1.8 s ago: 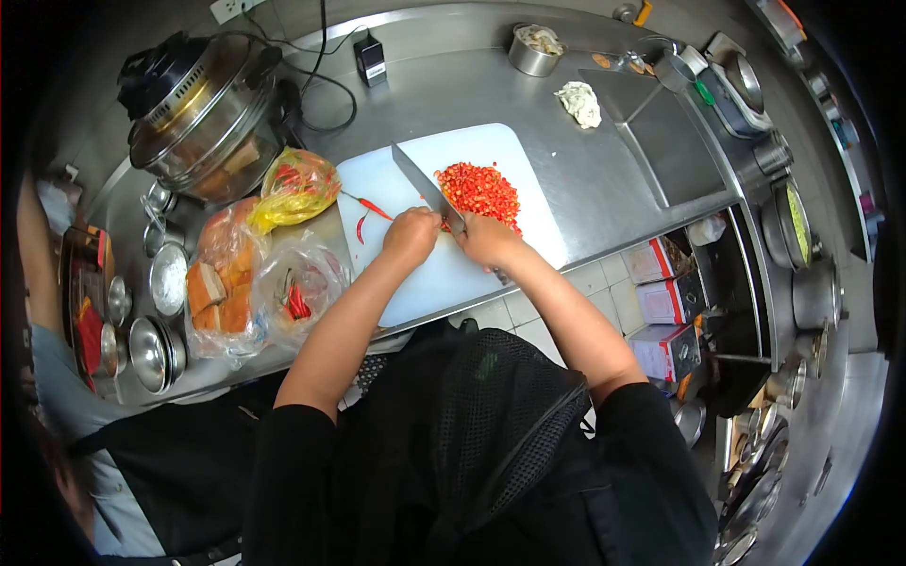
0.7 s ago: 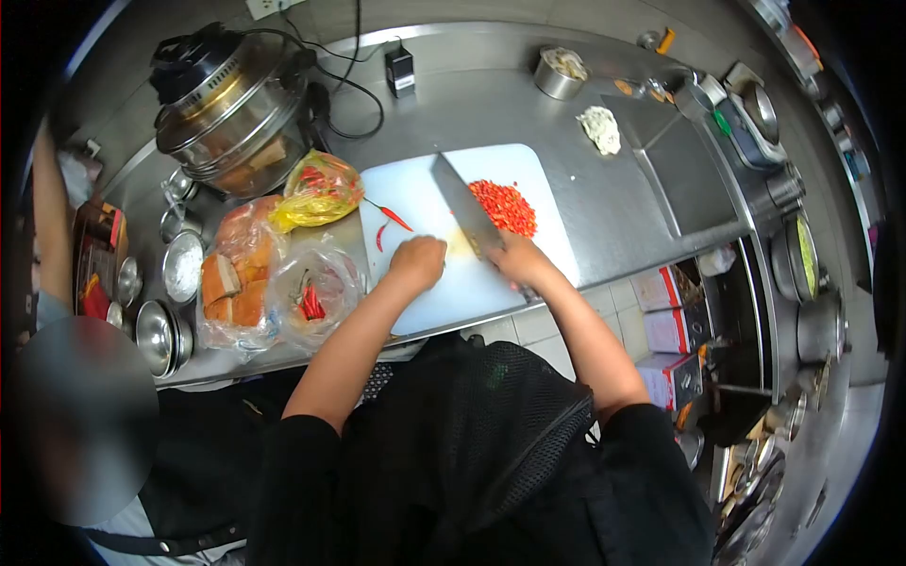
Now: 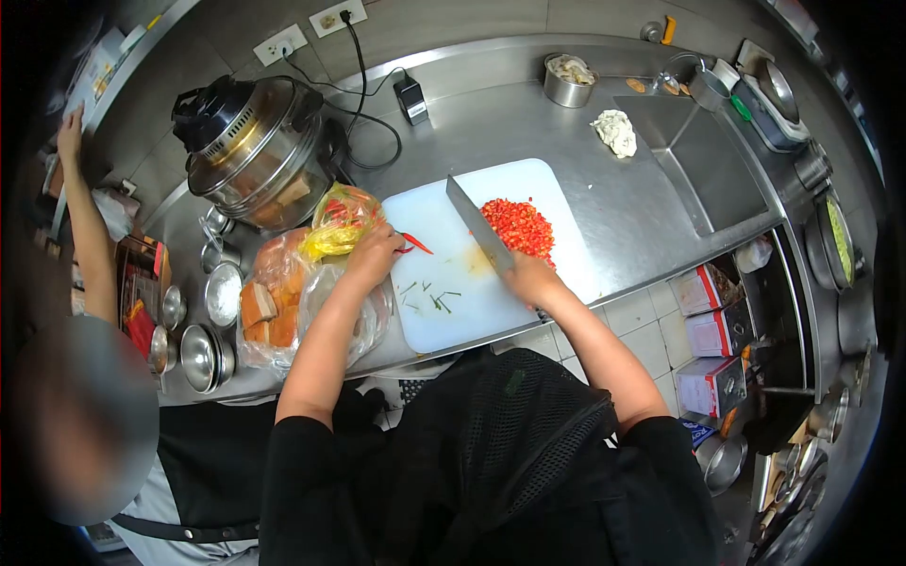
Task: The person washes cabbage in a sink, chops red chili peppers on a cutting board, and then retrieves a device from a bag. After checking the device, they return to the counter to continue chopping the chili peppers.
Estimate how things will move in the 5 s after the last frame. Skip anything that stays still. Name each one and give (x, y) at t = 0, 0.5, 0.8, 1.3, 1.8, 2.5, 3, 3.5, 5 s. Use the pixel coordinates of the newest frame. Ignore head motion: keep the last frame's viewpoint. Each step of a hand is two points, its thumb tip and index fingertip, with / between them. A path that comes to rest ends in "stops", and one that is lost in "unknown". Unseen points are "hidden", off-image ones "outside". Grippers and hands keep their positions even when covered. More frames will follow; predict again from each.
large kitchen knife: (483, 231) (482, 233) (479, 232) (472, 233) (470, 228) (464, 229) stops
long red chili pepper: (415, 242) (431, 250) (430, 251) (440, 253) (470, 260) (476, 257) stops
small curved red chili pepper: (403, 250) (420, 259) (426, 265) (438, 262) (471, 267) (476, 262) stops
left hand: (399, 253)/(402, 246) (419, 266)/(414, 255) (420, 270)/(414, 256) (430, 264)/(429, 256) (458, 268)/(460, 262) stops
right hand: (510, 272)/(512, 266) (509, 274)/(509, 266) (507, 273)/(507, 266) (504, 272)/(505, 264) (491, 260)/(501, 262) stops

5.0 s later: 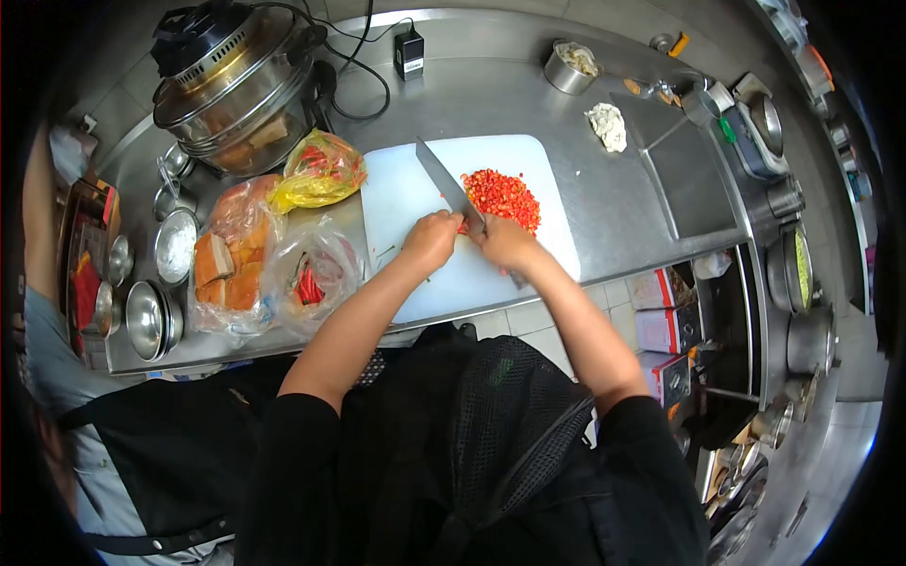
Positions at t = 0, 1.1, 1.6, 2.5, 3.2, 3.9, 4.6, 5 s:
large kitchen knife: (454, 192) (454, 200) (461, 199) (470, 203) (470, 202) (486, 200) stops
few red chilies with green stems: hidden hidden hidden hidden (310, 283) (438, 223) stops
left hand: (445, 232)/(452, 229) (448, 231)/(448, 232) (439, 238)/(440, 239) (317, 288)/(301, 278) (304, 288)/(296, 282) (422, 226)/(446, 214) (431, 231)/(430, 222) (422, 239)/(419, 231)
right hand: (479, 234)/(485, 234) (475, 247)/(479, 244) (485, 240)/(487, 234) (492, 244)/(493, 235) (493, 244)/(492, 235) (509, 240)/(505, 237) stops

